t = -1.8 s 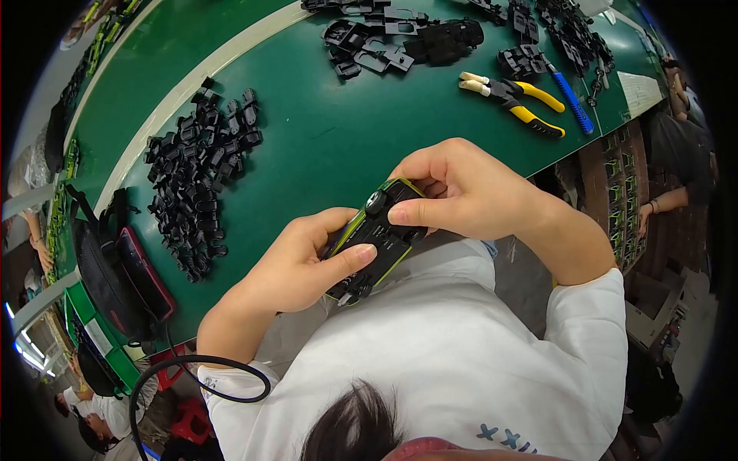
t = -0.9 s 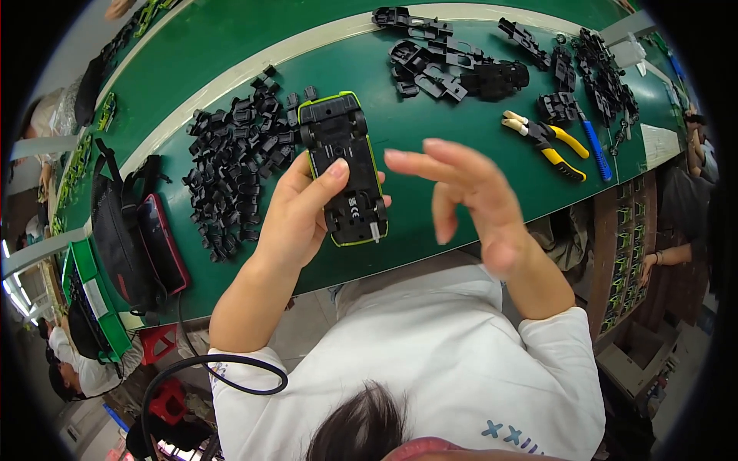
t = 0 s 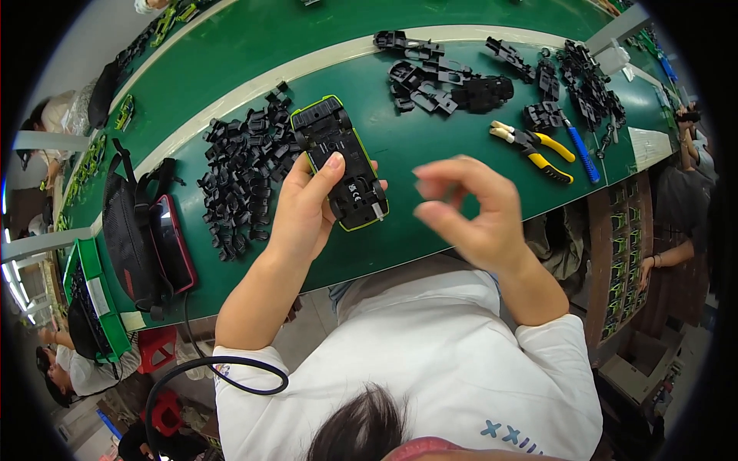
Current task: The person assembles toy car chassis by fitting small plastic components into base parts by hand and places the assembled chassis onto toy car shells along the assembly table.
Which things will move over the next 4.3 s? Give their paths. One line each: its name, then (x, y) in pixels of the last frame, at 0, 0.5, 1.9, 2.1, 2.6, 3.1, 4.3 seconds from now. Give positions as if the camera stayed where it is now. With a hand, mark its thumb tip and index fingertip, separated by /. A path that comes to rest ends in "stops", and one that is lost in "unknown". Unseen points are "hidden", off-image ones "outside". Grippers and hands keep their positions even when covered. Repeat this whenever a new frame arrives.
green and black toy car: (339, 164) (386, 160) outside outside outside stops
left hand: (338, 154)/(348, 146) (389, 161)/(390, 149) (338, 248)/(331, 238) (347, 240)/(337, 236) (338, 249)/(329, 239) (358, 233)/(348, 221) (389, 110)/(379, 88)
right hand: (416, 216)/(423, 176) (402, 203)/(423, 169) (547, 4)/(557, 2) (543, 3)/(552, 0) outside (552, 26)/(551, 20) (429, 114)/(426, 100)

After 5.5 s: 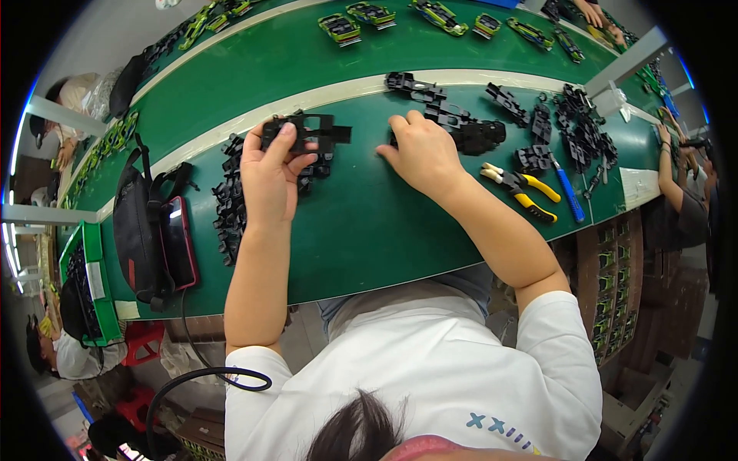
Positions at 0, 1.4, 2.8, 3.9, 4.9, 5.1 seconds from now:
black plastic chassis base: (304, 135) (368, 161) (370, 160) (340, 144) outside hidden
small black plastic seat insert: hidden (381, 155) (377, 158) (344, 143) hidden hidden
left hand: (284, 127)/(282, 115) (358, 163)/(355, 143) (354, 163)/(350, 143) (307, 142)/(307, 128) (281, 147)/(281, 137) (293, 147)/(295, 142)
right hand: (386, 151)/(395, 129) (391, 153)/(389, 141) (381, 158)/(382, 153) (377, 163)/(370, 124) (287, 5)/outside (381, 49)/(382, 36)

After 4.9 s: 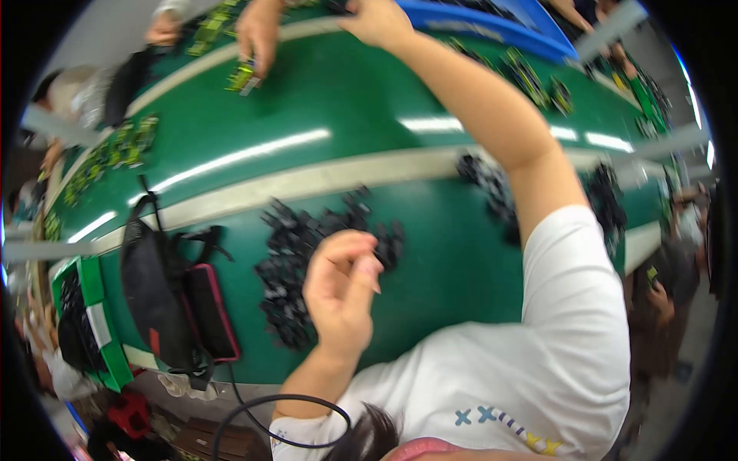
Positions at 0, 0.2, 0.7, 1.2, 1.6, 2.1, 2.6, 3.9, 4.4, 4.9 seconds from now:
black plastic chassis base: (482, 175) (482, 175) (480, 178) (430, 249) (347, 209) (383, 215) (442, 232) (448, 256) (446, 261) (448, 264)
small black plastic seat insert: hidden hidden hidden hidden hidden (423, 239) (439, 267) (445, 249) (444, 254) (446, 257)
left hand: (364, 259)/(364, 247) (383, 267)/(385, 260) (386, 247)/(387, 242) (407, 254)/(398, 223) (329, 221)/(325, 205) (362, 226)/(364, 212) (423, 263)/(419, 259) (424, 264)/(416, 243) (424, 267)/(417, 248) (425, 271)/(417, 251)
right hand: (338, 25)/(352, 12) (461, 127)/(460, 106) (460, 162)/(460, 136) (454, 239)/(443, 211) (402, 252)/(389, 230) (429, 249)/(424, 243) (458, 264)/(446, 243) (456, 246)/(459, 231) (454, 248)/(453, 226) (454, 257)/(452, 234)

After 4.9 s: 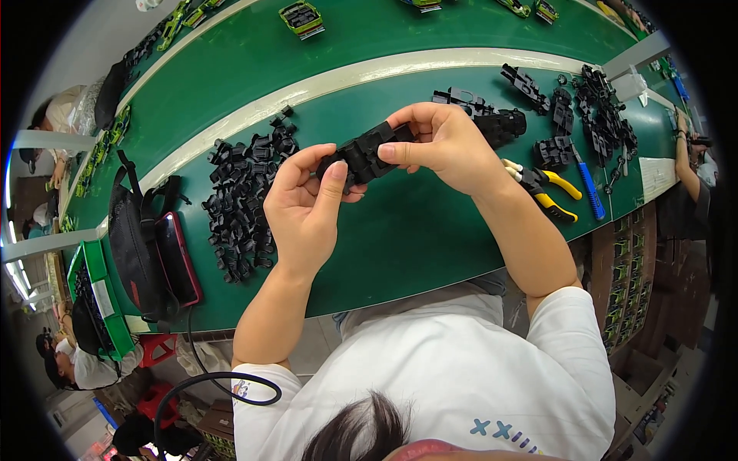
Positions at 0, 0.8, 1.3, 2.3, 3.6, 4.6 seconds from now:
black plastic chassis base: (366, 154) (361, 160) (351, 156) outside hidden hidden
black plastic chassis base: (462, 101) (462, 101) (462, 101) hidden (321, 133) (338, 164)
small black plastic seat insert: (371, 152) (368, 156) (353, 155) hidden hidden hidden
left hand: (338, 166)/(333, 149) (334, 163)/(334, 150) (295, 148)/(308, 137) (272, 167)/(271, 156) (335, 150)/(309, 111) (322, 143)/(335, 139)
right hand: (379, 149)/(384, 132) (377, 143)/(383, 138) (400, 169)/(397, 142) outside (314, 109)/(336, 80) (367, 185)/(357, 150)

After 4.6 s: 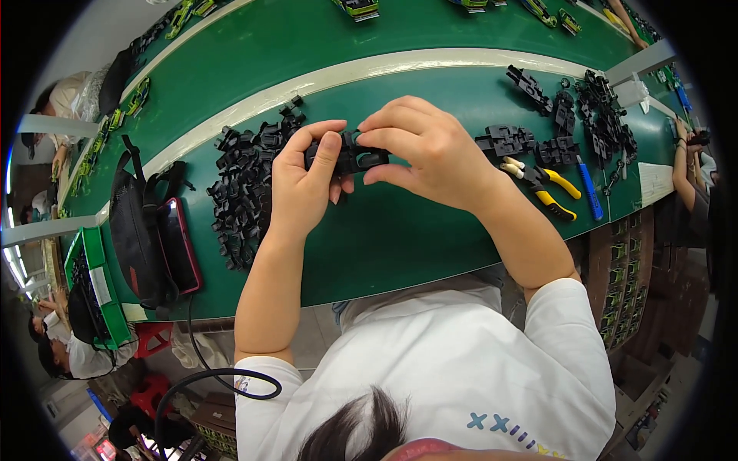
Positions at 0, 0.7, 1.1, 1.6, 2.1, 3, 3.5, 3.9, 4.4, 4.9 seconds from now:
black plastic chassis base: (347, 153) (352, 154) (346, 156) (355, 157) (348, 152) (347, 155) outside outside hidden hidden
left hand: (333, 132)/(345, 129) (311, 131)/(334, 117) (332, 139)/(336, 121) (343, 149)/(338, 126) (322, 143)/(328, 121) (301, 130)/(325, 138) (255, 144)/(232, 121) (288, 153)/(283, 139) (306, 140)/(309, 137) (299, 129)/(304, 129)
right hand: (375, 175)/(367, 140) (372, 163)/(361, 118) (374, 134)/(379, 115) (380, 134)/(384, 137) (368, 136)/(374, 124) (384, 181)/(371, 143) outside outside (514, 122)/(496, 95) (526, 154)/(510, 115)

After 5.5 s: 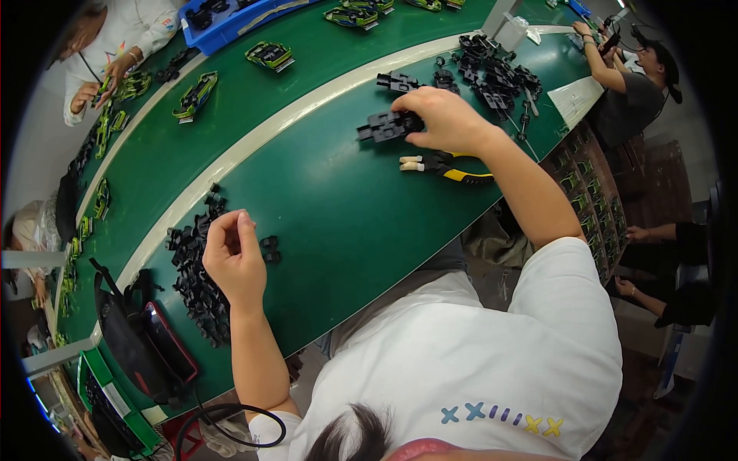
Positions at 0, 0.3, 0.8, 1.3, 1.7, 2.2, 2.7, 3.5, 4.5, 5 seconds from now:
black plastic chassis base: (389, 126) (450, 96) (457, 104) (457, 104) (457, 104) (457, 104) (457, 104) hidden hidden hidden
black plastic chassis base: hidden hidden hidden hidden hidden hidden (539, 217) (366, 169) (174, 210) (245, 202)
small black plastic seat insert: hidden hidden hidden hidden hidden hidden hidden hidden (234, 189) (267, 183)
left hand: (241, 215)/(243, 216) (175, 225)/(180, 224) (204, 212)/(205, 208) (205, 221)/(199, 216) (204, 218)/(200, 216) (208, 220)/(206, 216) (214, 223)/(211, 218) (289, 225)/(285, 221) (172, 235)/(169, 222) (232, 219)/(224, 205)
right hand: (412, 134)/(397, 107) (469, 113)/(455, 84) (535, 201)/(531, 200) (461, 206)/(477, 197) (460, 218)/(463, 217) (480, 223)/(480, 218) (535, 209)/(538, 199) (336, 131)/(334, 137) (238, 193)/(235, 184) (266, 183)/(263, 175)

